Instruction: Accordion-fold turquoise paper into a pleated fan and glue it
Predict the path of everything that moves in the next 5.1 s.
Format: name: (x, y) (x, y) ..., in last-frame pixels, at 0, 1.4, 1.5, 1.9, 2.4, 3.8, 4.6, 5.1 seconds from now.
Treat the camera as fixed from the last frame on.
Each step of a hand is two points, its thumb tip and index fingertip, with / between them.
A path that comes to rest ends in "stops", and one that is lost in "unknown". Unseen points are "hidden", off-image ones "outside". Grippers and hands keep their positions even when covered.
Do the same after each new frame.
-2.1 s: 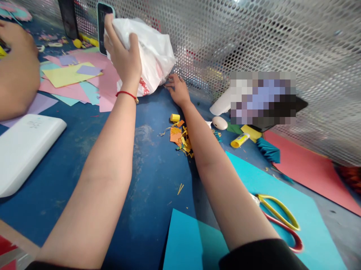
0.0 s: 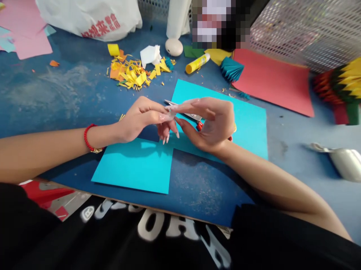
small translucent adhesive strip: (171, 111) (178, 116) (179, 115) (178, 119) (178, 124) (168, 107) (176, 102) (176, 115)
left hand: (173, 123)/(177, 130) (173, 123)/(171, 140) (175, 123)/(169, 141) (173, 130)/(167, 144) (165, 144)/(162, 152) (169, 115)/(167, 135) (177, 118)/(167, 129) (188, 111)/(171, 127)
right hand: (179, 124)/(193, 105) (183, 104)/(187, 119) (184, 103)/(189, 119) (185, 99)/(188, 116) (184, 97)/(187, 113) (172, 120)/(179, 108) (175, 108)/(182, 108) (175, 116)/(192, 102)

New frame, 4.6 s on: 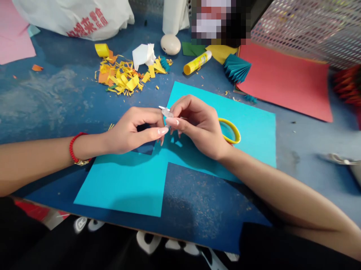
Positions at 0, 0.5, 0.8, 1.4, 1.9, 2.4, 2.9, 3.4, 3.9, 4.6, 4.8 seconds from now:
small translucent adhesive strip: (168, 115) (166, 130) (164, 127) (165, 127) (167, 128) (164, 128) (161, 121) (167, 118) (166, 125) (164, 120) (166, 120)
left hand: (169, 132)/(159, 143) (180, 128)/(162, 142) (172, 114)/(163, 133) (174, 123)/(165, 135) (172, 128)/(165, 138) (166, 122)/(160, 126) (154, 102)/(148, 107) (167, 114)/(165, 118) (172, 134)/(170, 131) (164, 131)/(179, 125) (163, 129)/(179, 124)
right hand: (165, 124)/(175, 120) (164, 135)/(187, 114) (168, 132)/(180, 114) (164, 135)/(174, 113) (163, 135)/(173, 112) (164, 143)/(182, 115) (165, 143)/(189, 123) (164, 130)/(180, 112) (159, 137)/(175, 122) (165, 127)/(176, 115) (166, 122)/(181, 118)

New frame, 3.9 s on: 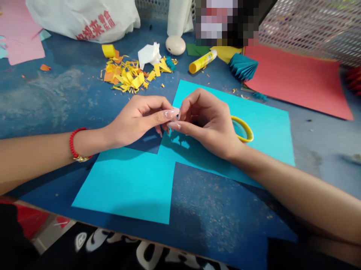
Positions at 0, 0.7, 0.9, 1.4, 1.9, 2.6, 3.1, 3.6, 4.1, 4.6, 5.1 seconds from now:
small translucent adhesive strip: (174, 118) (172, 113) (174, 113) (177, 111) (181, 110) (177, 112) (176, 114) (178, 116) (181, 110) (179, 116) (185, 115)
left hand: (181, 128)/(179, 124) (172, 125)/(188, 118) (170, 123)/(188, 117) (175, 120)/(191, 110) (178, 112)/(181, 108) (181, 115)/(172, 110) (179, 114)/(171, 110) (181, 121)/(178, 115) (178, 109)/(176, 117) (174, 112)/(171, 123) (174, 111)/(172, 121)
right hand: (168, 130)/(184, 116) (174, 119)/(185, 108) (175, 114)/(190, 111) (179, 106)/(187, 110) (182, 111)/(196, 112) (177, 125)/(182, 119) (183, 121)/(192, 100) (180, 127)/(193, 120) (191, 123)/(220, 122) (184, 119)/(198, 113) (187, 111)/(209, 118)

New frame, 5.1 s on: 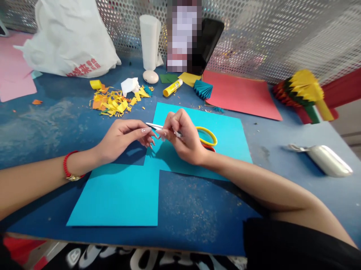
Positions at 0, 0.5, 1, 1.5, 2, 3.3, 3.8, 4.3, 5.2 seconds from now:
left hand: (152, 130)/(153, 137) (160, 145)/(149, 141) (159, 143)/(149, 149) (77, 59)/(106, 97) (47, 67)/(26, 60) (166, 161)/(163, 150) (163, 162)/(161, 147) (163, 161)/(161, 146) (161, 159)/(167, 136)
right hand: (161, 130)/(177, 134) (155, 132)/(168, 125) (154, 131)/(158, 124) (160, 117)/(162, 117) (161, 115)/(164, 117) (145, 139)/(159, 151) (145, 140)/(160, 151) (143, 140)/(160, 151) (143, 142)/(158, 153)

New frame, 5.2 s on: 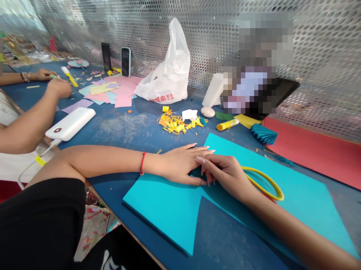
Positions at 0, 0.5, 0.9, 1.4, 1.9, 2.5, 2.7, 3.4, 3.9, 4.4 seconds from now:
partly pleated turquoise paper: (164, 210) (164, 210) (164, 210) (164, 210) (164, 210) (164, 210) (158, 202) (160, 192) (179, 221) (222, 223)
left hand: (203, 185)/(214, 165) (203, 184)/(213, 163) (202, 182)/(214, 159) (203, 181)/(214, 158) (205, 182)/(214, 157) (206, 183)/(214, 157) (206, 183)/(214, 155) (205, 180)/(214, 156) (204, 175)/(213, 152) (196, 159)/(210, 160)
right hand: (198, 159)/(204, 177) (196, 160)/(203, 175) (196, 163)/(201, 177) (194, 163)/(201, 178) (194, 163)/(199, 176) (202, 176)/(213, 197) (162, 259)/(179, 257) (180, 221)/(189, 238) (211, 244)/(220, 254) outside/(268, 260)

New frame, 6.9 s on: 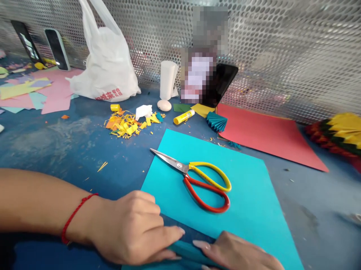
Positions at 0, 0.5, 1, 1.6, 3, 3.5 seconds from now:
partly pleated turquoise paper: (186, 256) (173, 246) outside outside (181, 265) (181, 265)
left hand: (175, 258)/(180, 232) (181, 259)/(173, 232) outside/(175, 234) (180, 174)/(168, 168) (206, 192)/(179, 195) (200, 181)/(175, 192)

